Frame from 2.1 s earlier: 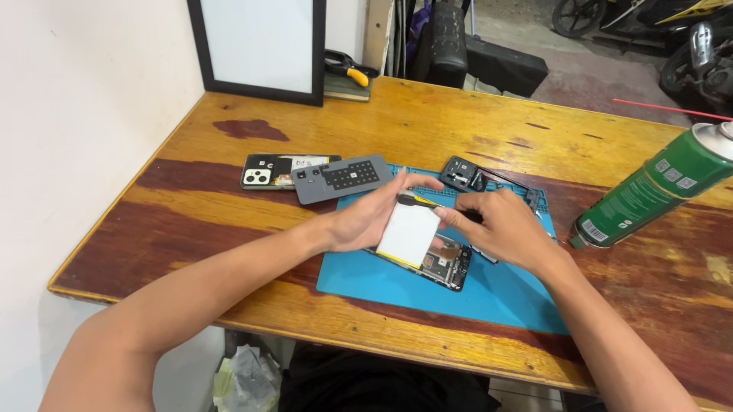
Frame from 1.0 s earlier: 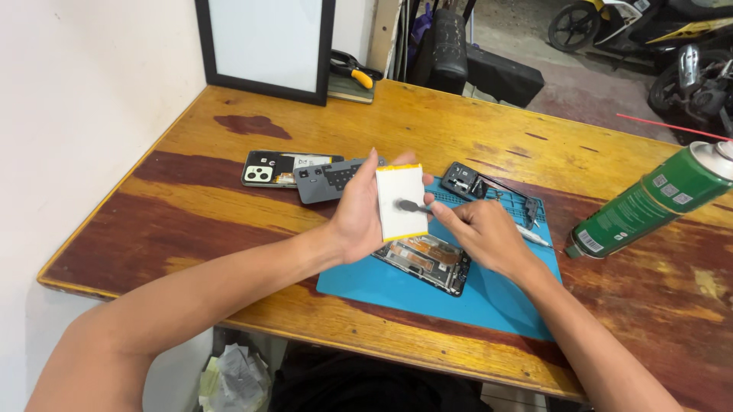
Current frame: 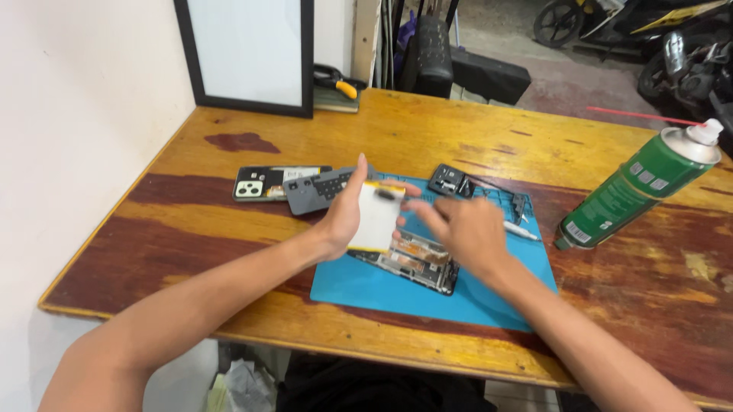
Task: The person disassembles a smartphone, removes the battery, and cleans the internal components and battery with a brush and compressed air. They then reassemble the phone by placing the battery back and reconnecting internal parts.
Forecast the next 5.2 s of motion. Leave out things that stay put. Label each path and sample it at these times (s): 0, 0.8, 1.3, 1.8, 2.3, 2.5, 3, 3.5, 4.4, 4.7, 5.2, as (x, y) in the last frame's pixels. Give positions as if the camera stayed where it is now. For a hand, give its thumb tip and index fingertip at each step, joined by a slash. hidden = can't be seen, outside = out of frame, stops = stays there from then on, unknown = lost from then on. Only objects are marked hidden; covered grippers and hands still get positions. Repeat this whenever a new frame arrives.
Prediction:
white phone battery with yellow edges: (376, 217) (378, 219) (373, 209) (375, 217) (375, 208) (367, 207) (366, 205) (370, 207) (368, 198) (365, 196) (370, 203)
small black cleaning brush: (418, 204) (429, 199) (408, 225) (408, 213) (405, 216) (402, 232) (414, 215) (423, 198) (419, 189) (420, 192) (415, 219)
left hand: (360, 157)/(417, 196) (365, 158)/(413, 195) (356, 152)/(404, 184) (368, 157)/(411, 196) (370, 153)/(405, 186) (364, 145)/(401, 184) (353, 140)/(405, 179) (350, 144)/(403, 187) (347, 147)/(399, 171) (343, 144)/(394, 167) (358, 148)/(401, 180)
right hand: (409, 211)/(435, 224) (418, 203)/(445, 221) (400, 232)/(429, 242) (400, 220)/(423, 232) (397, 221)/(425, 232) (398, 228)/(426, 234) (404, 220)/(434, 236) (410, 207)/(440, 224) (406, 197)/(429, 219) (410, 201)/(428, 221) (405, 224)/(432, 233)

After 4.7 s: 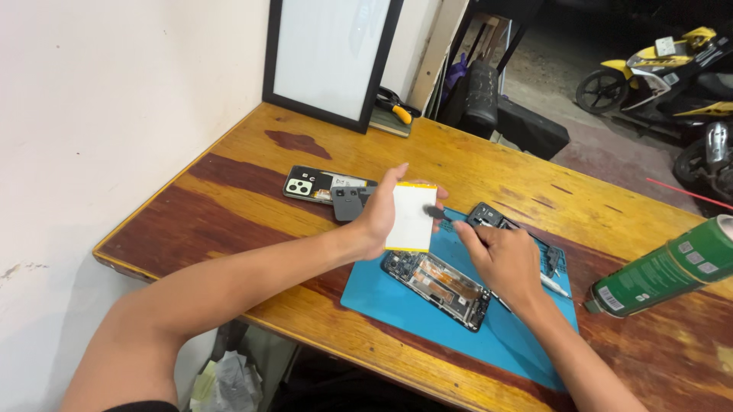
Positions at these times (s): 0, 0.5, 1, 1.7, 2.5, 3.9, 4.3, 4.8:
white phone battery with yellow edges: (411, 217) (417, 226) (413, 215) (423, 225) (415, 224) (412, 229) (409, 231) (419, 238)
small black cleaning brush: (464, 225) (454, 250) (458, 257) (477, 260) (457, 247) (463, 244) (471, 236) (441, 265)
left hand: (403, 165)/(445, 196) (417, 172)/(449, 210) (407, 160)/(439, 190) (404, 163)/(428, 199) (407, 162)/(448, 206) (421, 174)/(445, 221) (409, 163)/(442, 218) (411, 162)/(449, 223)
right hand: (453, 231)/(465, 255) (444, 253)/(467, 267) (442, 258)/(469, 269) (461, 260)/(481, 261) (452, 251)/(477, 267) (454, 251)/(484, 262) (455, 246)/(482, 260) (432, 269)/(462, 274)

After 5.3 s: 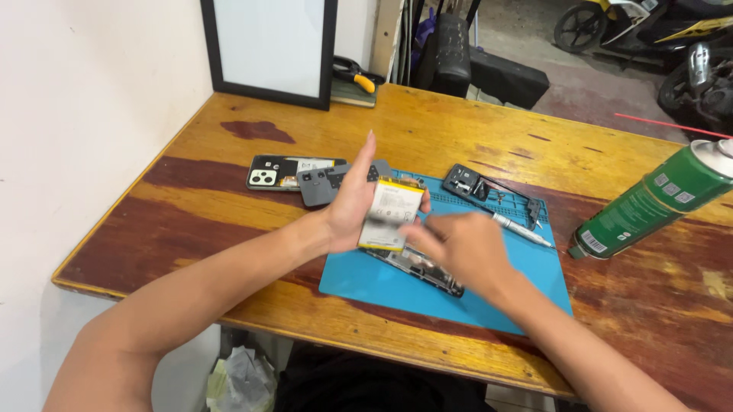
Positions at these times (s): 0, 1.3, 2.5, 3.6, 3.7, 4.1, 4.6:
white phone battery with yellow edges: (391, 215) (384, 202) (389, 224) (388, 203) (386, 200) (382, 210) (389, 213)
small black cleaning brush: (418, 227) (425, 215) (441, 215) (445, 214) (459, 200) (455, 201) (459, 193)
left hand: (367, 132)/(428, 198) (364, 136)/(407, 175) (399, 160)/(415, 210) (393, 223)/(403, 183) (385, 220)/(396, 181) (376, 224)/(392, 185) (411, 210)/(413, 198)
right hand: (405, 233)/(432, 237) (411, 224)/(443, 241) (424, 212)/(452, 233) (433, 213)/(465, 239) (443, 202)/(473, 226) (443, 201)/(470, 228) (438, 207)/(457, 214)

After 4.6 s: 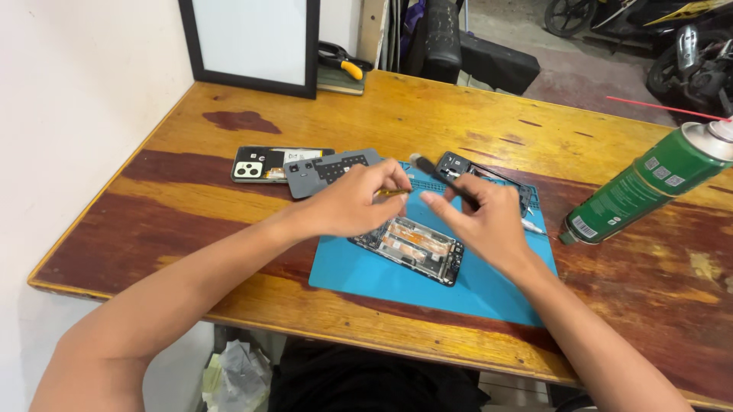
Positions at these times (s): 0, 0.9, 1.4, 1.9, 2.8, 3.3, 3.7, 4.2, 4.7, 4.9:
white phone battery with yellow edges: (379, 204) (374, 191) (373, 192) (370, 189) (372, 180) (371, 180) (369, 178) (373, 195) (385, 196) (391, 195)
small black cleaning brush: (450, 183) (438, 189) (445, 186) (451, 185) (445, 185) (448, 179) (445, 177) (446, 174) (426, 212) (425, 215)
left hand: (402, 201)/(404, 188) (407, 189)/(406, 184) (404, 187)/(409, 174) (400, 179)/(406, 166) (394, 174)/(398, 159) (405, 175)/(402, 167) (402, 175)/(401, 170) (404, 180)/(413, 180) (402, 175)/(398, 152) (404, 164)/(393, 161)
right hand: (430, 197)/(449, 204) (437, 189)/(444, 215) (445, 187)/(451, 197) (449, 186)/(466, 204) (442, 188)/(457, 199) (447, 181)/(469, 203) (447, 179)/(463, 202) (450, 178)/(457, 199) (409, 239)/(425, 209) (404, 235)/(418, 203)

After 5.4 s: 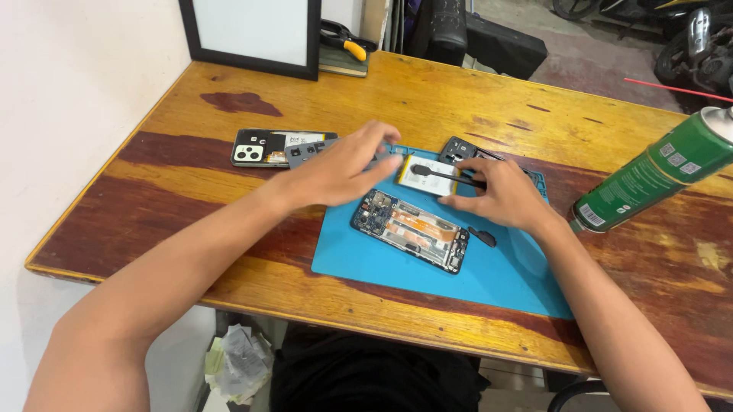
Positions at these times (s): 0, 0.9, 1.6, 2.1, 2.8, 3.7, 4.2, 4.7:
small black cleaning brush: (454, 177) (419, 221) (390, 238) (383, 239) (394, 242) (383, 247) (380, 251) (402, 245)
opened phone chassis with exposed internals: (410, 231) (405, 236) (399, 236) (398, 234) (394, 233) (396, 232) (404, 233) (405, 234)
left hand: (402, 161)/(396, 136) (364, 259)/(365, 203) (349, 250)/(373, 218) (351, 249)/(374, 217) (352, 251)/(375, 208) (350, 254)/(366, 220) (351, 252)/(377, 208) (354, 255)/(378, 210)
right hand: (443, 206)/(460, 167) (423, 230)/(440, 231) (400, 254)/(384, 215) (391, 257)/(386, 216) (395, 257)/(385, 230) (392, 253)/(380, 228) (389, 260)/(385, 230) (395, 266)/(391, 224)

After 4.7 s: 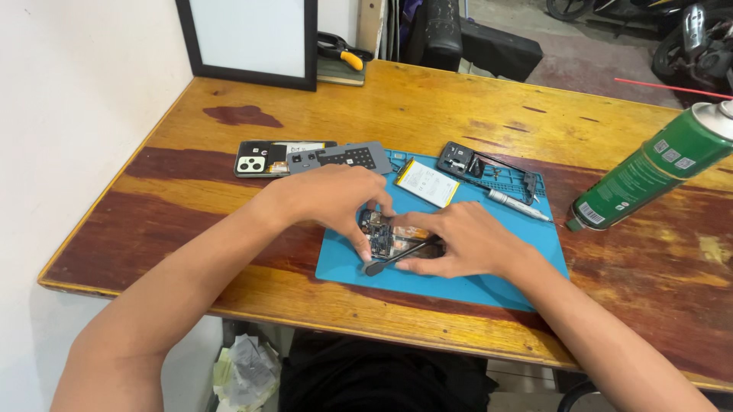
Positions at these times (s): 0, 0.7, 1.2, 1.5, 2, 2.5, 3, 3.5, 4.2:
small black cleaning brush: (409, 251) (412, 251) (415, 251) (438, 221) (453, 193) (435, 219) (433, 222) stops
opened phone chassis with exposed internals: (412, 240) (413, 241) (414, 242) (417, 244) (419, 246) (424, 248) stops
left hand: (362, 262)/(384, 216) (376, 261)/(387, 223) (387, 244)/(394, 226) (392, 244)/(397, 231) (401, 251)/(426, 213) (397, 262)/(396, 226) (380, 269)/(391, 222) stops
right hand: (403, 272)/(397, 230) (407, 267)/(398, 233) (412, 271)/(404, 234) (442, 212)/(462, 217) (453, 190)/(471, 199) (439, 214)/(467, 218) (440, 221)/(467, 220) (434, 219)/(460, 220) (432, 221)/(460, 225)

